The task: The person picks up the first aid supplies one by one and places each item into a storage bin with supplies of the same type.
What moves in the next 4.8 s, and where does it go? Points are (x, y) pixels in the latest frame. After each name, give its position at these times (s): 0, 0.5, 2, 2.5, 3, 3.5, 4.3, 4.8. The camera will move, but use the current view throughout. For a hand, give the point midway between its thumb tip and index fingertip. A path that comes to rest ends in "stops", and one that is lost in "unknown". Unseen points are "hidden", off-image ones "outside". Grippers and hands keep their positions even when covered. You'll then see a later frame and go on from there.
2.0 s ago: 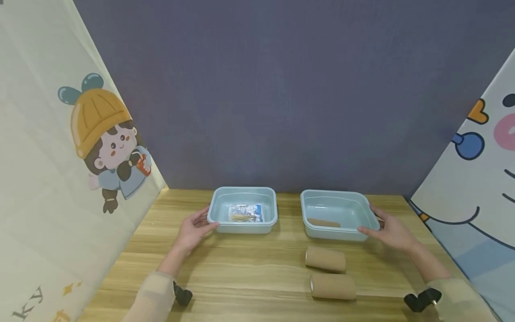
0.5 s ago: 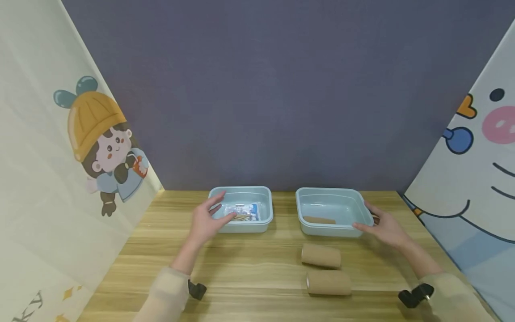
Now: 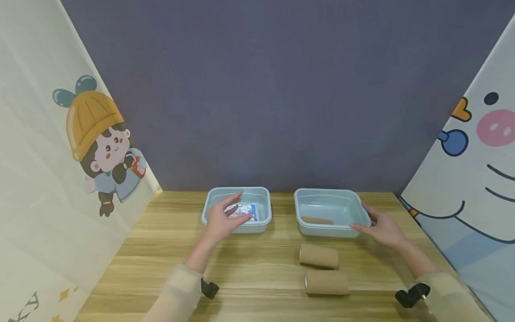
tan bandage roll: (319, 256) (319, 256) (319, 256) (319, 256) (319, 256) (320, 258) (322, 246) (327, 236)
left hand: (248, 205) (275, 212) (321, 247) (323, 248) (323, 252) (321, 256) (324, 245) (328, 234)

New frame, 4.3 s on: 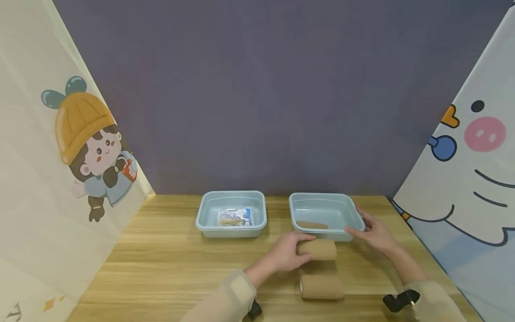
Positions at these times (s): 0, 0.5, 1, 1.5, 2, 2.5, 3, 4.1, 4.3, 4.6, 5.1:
tan bandage roll: (317, 250) (322, 239) (320, 223) (324, 213) (321, 208) (321, 208) (317, 208) (313, 214) (312, 214) (308, 213) (308, 213)
left hand: (319, 248) (323, 238) (322, 223) (326, 212) (323, 207) (322, 206) (319, 207) (318, 209) (319, 206) (324, 209) (339, 234)

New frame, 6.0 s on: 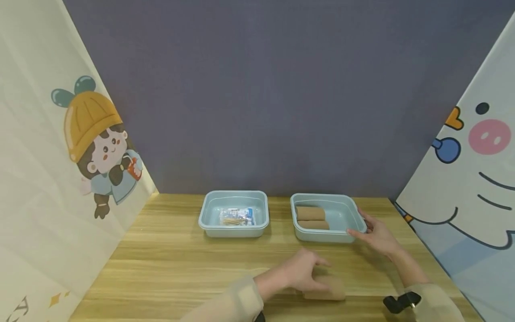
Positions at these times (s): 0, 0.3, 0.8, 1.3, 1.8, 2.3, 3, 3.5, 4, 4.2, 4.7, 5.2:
tan bandage roll: (324, 287) (324, 287) (325, 287) (327, 288) (334, 259) (334, 233) (326, 212) (332, 212) (335, 211) (335, 212) (337, 213) (342, 214)
left hand: (335, 281) (334, 284) (334, 291) (334, 292) (342, 263) (342, 234) (333, 214) (339, 213) (341, 213) (342, 214) (343, 215) (349, 216)

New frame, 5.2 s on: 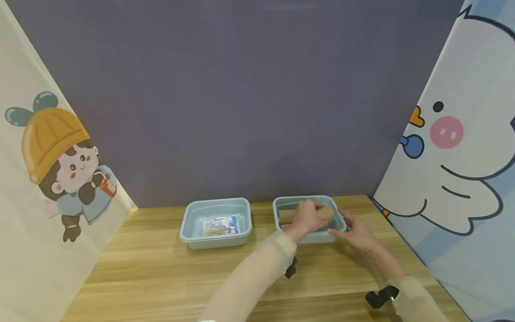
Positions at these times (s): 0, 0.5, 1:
left hand: (329, 215) (330, 211) (321, 206)

